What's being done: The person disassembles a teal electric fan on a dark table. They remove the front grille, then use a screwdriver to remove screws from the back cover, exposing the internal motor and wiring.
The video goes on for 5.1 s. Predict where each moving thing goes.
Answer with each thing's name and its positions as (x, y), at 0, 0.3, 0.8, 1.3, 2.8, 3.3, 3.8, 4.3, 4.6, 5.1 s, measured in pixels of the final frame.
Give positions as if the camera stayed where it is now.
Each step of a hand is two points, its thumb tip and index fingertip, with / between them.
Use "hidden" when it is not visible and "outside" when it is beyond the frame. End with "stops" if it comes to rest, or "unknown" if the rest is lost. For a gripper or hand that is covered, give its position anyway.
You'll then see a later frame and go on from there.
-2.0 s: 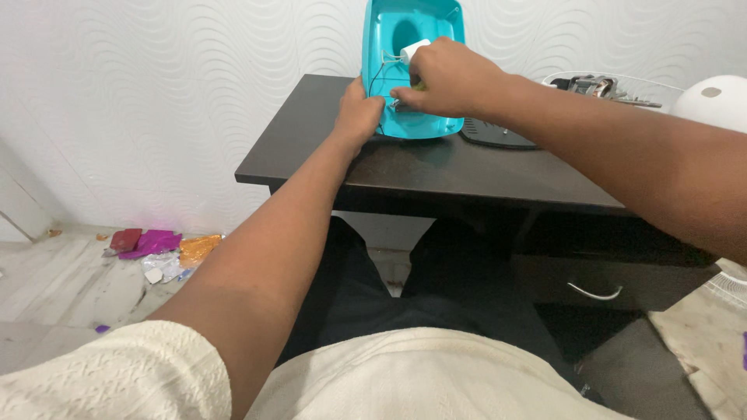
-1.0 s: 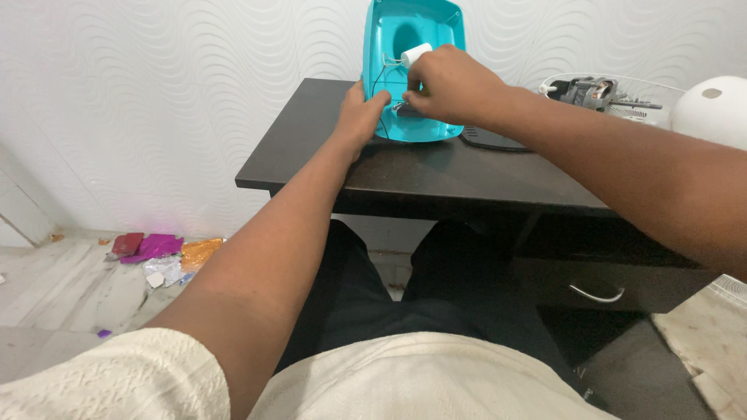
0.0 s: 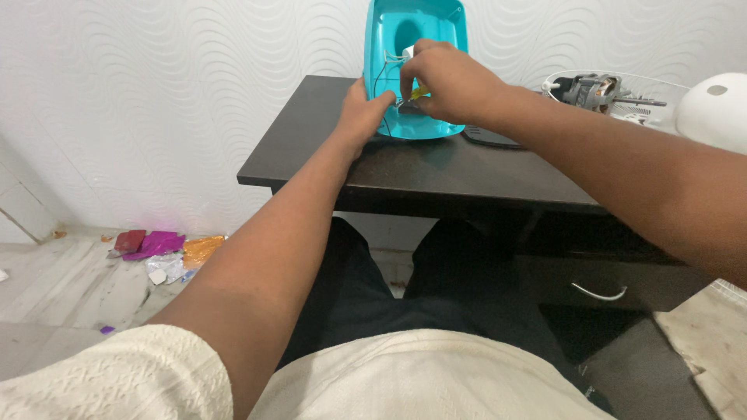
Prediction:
teal plastic fan base: (416, 65) (416, 67) (416, 69) (417, 68) (420, 72) (420, 71) (410, 73) (400, 73) stops
yellow-handled screwdriver: (417, 93) (411, 98) (425, 98) (407, 100) (397, 115) (399, 113) (536, 101) (530, 113) (540, 112) (550, 106)
left hand: (392, 95)/(389, 84) (391, 96)/(388, 86) (390, 96)/(385, 84) (383, 79)/(385, 81) (383, 76)/(382, 82) (382, 77)/(386, 85) (369, 71)/(359, 79) (360, 77)/(342, 74) (367, 81)/(345, 74) (370, 89)/(354, 83)
right hand: (403, 109)/(410, 93) (413, 101)/(421, 91) (435, 103)/(436, 95) (397, 111)/(409, 99) (408, 115)/(402, 108) (407, 117)/(404, 107) (526, 106)/(528, 100) (517, 132)/(522, 127) (520, 136)/(523, 130) (533, 124)/(529, 120)

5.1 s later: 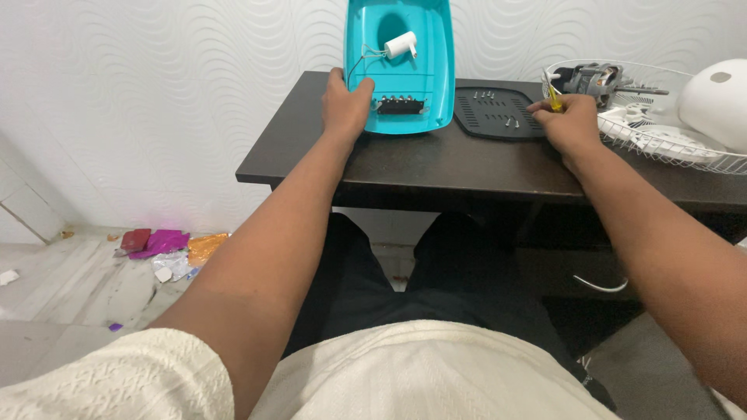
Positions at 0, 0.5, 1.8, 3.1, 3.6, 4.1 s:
teal plastic fan base: (399, 65) (400, 62) (431, 65) (403, 66) stops
yellow-handled screwdriver: (552, 94) (536, 101) (552, 94) (446, 87) (433, 87) (434, 90)
left hand: (367, 83)/(351, 77) (366, 84)/(352, 77) (397, 84)/(371, 72) (411, 96)/(405, 84) stops
right hand: (535, 114)/(531, 109) (519, 122)/(525, 119) (535, 109)/(536, 108) (442, 83)/(451, 82) (436, 76)/(443, 86) (437, 79)/(442, 90)

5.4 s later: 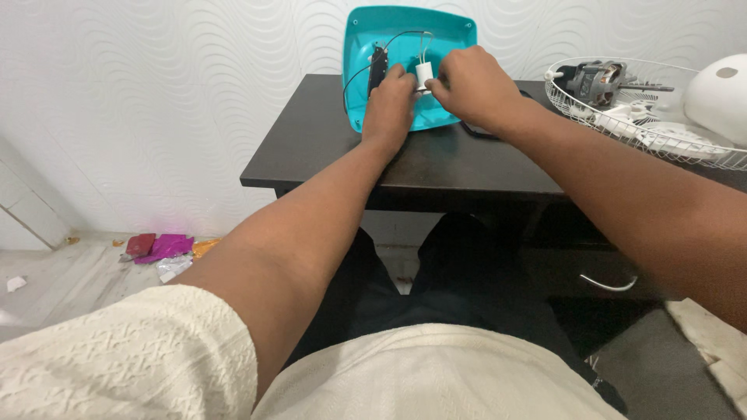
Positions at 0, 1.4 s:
right hand: (429, 86)/(444, 87) (434, 89)/(431, 78)

